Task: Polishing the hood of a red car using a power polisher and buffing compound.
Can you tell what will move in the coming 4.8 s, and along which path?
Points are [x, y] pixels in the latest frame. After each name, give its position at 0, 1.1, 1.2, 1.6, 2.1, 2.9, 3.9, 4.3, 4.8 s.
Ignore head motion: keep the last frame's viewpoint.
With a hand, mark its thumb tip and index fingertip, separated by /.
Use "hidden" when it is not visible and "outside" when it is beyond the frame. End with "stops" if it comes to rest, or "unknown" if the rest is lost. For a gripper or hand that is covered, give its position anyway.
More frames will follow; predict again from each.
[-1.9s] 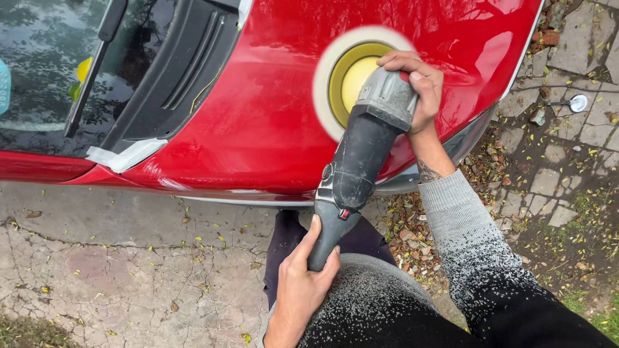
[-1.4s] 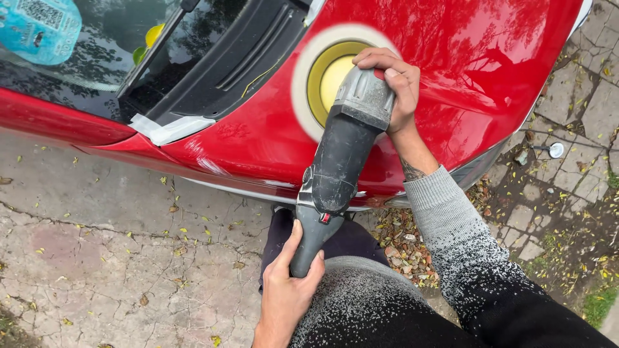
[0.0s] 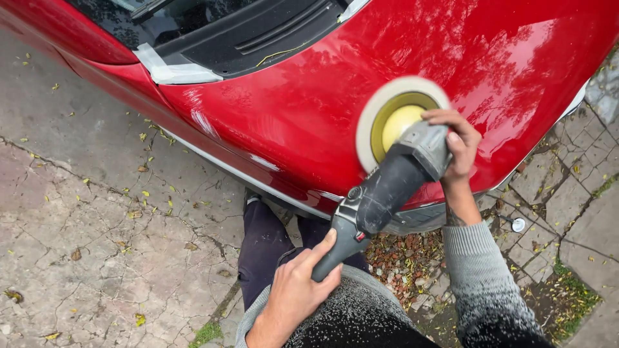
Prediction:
gray power polisher with round buffing pad: [399, 177] [243, 191] [216, 200] [220, 196] [340, 142] [192, 184] [371, 152] [485, 208] [520, 246]
left hand: [340, 269]/[333, 227] [273, 295]/[240, 270] [259, 299]/[224, 277] [260, 297]/[225, 277] [334, 286]/[301, 229] [232, 312]/[189, 282] [308, 281]/[273, 219] [442, 306]/[412, 248] [501, 316]/[477, 265]
right hand: [453, 137]/[432, 121] [232, 118]/[212, 117] [196, 127]/[178, 129] [191, 128]/[173, 128] [363, 48]/[332, 53] [163, 100]/[149, 109] [417, 91]/[391, 87] [515, 173]/[491, 163] [539, 229]/[515, 212]

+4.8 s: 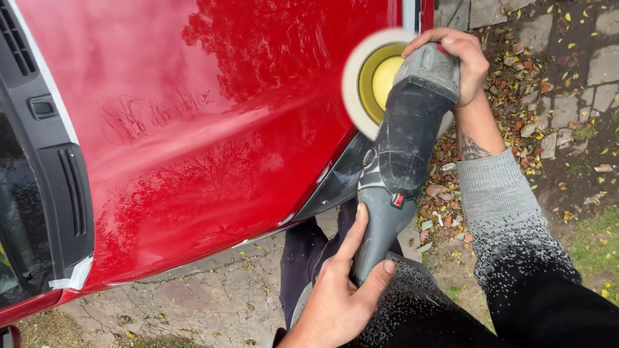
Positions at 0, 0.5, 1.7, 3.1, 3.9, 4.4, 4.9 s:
gray power polisher with round buffing pad: [411, 121] [258, 211] [299, 203] [283, 265] [277, 281] [259, 290] [214, 287]
left hand: [387, 268]/[356, 207] [265, 336]/[233, 303] [294, 312]/[270, 273] [300, 341]/[274, 314] [322, 338]/[292, 322] [307, 346]/[278, 330] outside/[243, 330]
right hand: [450, 44]/[411, 50] [249, 145]/[235, 147] [311, 139]/[290, 132] [274, 232]/[258, 219] [236, 268]/[227, 256] [209, 281]/[202, 270] [151, 259]/[144, 249]

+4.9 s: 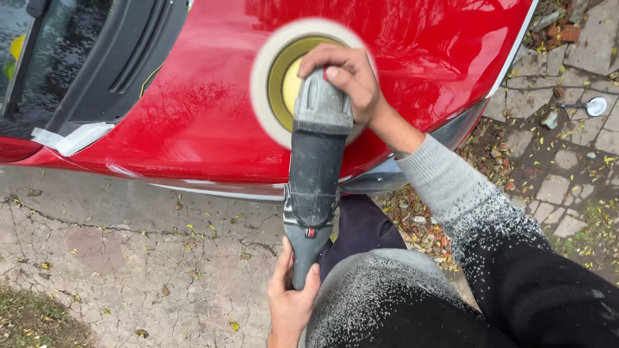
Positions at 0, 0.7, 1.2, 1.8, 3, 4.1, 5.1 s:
gray power polisher with round buffing pad: [317, 157] [272, 217] [270, 137] [249, 227] [175, 206] [147, 159] [136, 114]
left hand: [315, 266]/[285, 236] [276, 301]/[253, 274] [275, 257]/[249, 224] [250, 306]/[230, 279] [185, 294]/[168, 264] [168, 267]/[154, 234] [164, 248]/[139, 216]
right hand: [332, 71]/[304, 71] [265, 165]/[251, 158] [275, 52]/[251, 52] [237, 181]/[230, 172] [144, 149]/[140, 144] [113, 77]/[114, 77] [95, 17]/[90, 25]

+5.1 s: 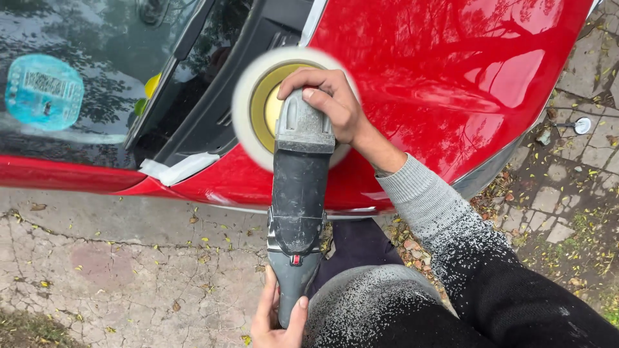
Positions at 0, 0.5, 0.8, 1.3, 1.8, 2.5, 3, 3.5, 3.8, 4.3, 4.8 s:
gray power polisher with round buffing pad: [300, 176] [374, 50] outside [317, 100] [263, 211] [377, 9] [345, 52] [307, 173] [282, 181] [350, 67] outside
left hand: [303, 300]/[268, 267] [370, 201]/[316, 167] [391, 95]/[335, 63] [325, 247]/[274, 217] [251, 332]/[215, 296] [347, 147]/[310, 109] [318, 187]/[282, 150] [271, 291]/[242, 257] [253, 291]/[224, 257] [319, 195]/[288, 158] [359, 90]/[322, 53]
right hand: [312, 99]/[287, 99] outside unknown

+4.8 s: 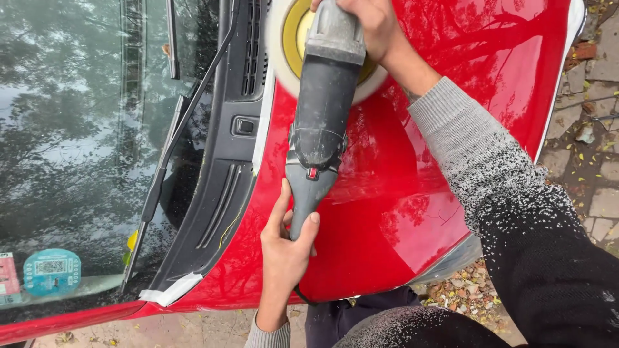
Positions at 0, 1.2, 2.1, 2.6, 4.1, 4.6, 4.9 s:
gray power polisher with round buffing pad: [326, 89] [325, 91] [466, 147] [335, 164] [292, 226] [491, 244] [458, 257]
left hand: [317, 220]/[285, 182] [330, 217]/[293, 185] [419, 257]/[401, 209] [323, 277]/[296, 238] [274, 327]/[253, 284] outside/[426, 297] outside/[402, 325]

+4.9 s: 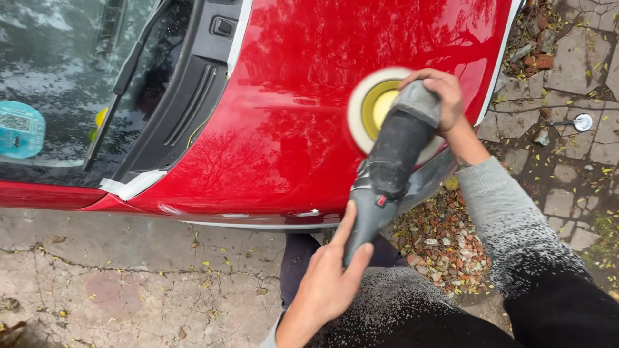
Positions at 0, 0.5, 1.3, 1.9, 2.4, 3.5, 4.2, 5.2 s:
gray power polisher with round buffing pad: [401, 137] [258, 166] [548, 151] [467, 179] [391, 204] [452, 249] [329, 261] [453, 203]
left hand: [369, 249]/[347, 202] [245, 299]/[211, 262] [521, 235]/[487, 197] [442, 290]/[409, 245] [345, 306]/[310, 269] outside/[379, 318] outside [343, 309]/[369, 279]
right hand: [430, 81]/[407, 85] [256, 94]/[241, 105] [570, 115]/[540, 115] [494, 125]/[472, 127] [456, 149]/[436, 143] [526, 202]/[495, 197] [465, 236]/[451, 222] [548, 183]/[516, 171]

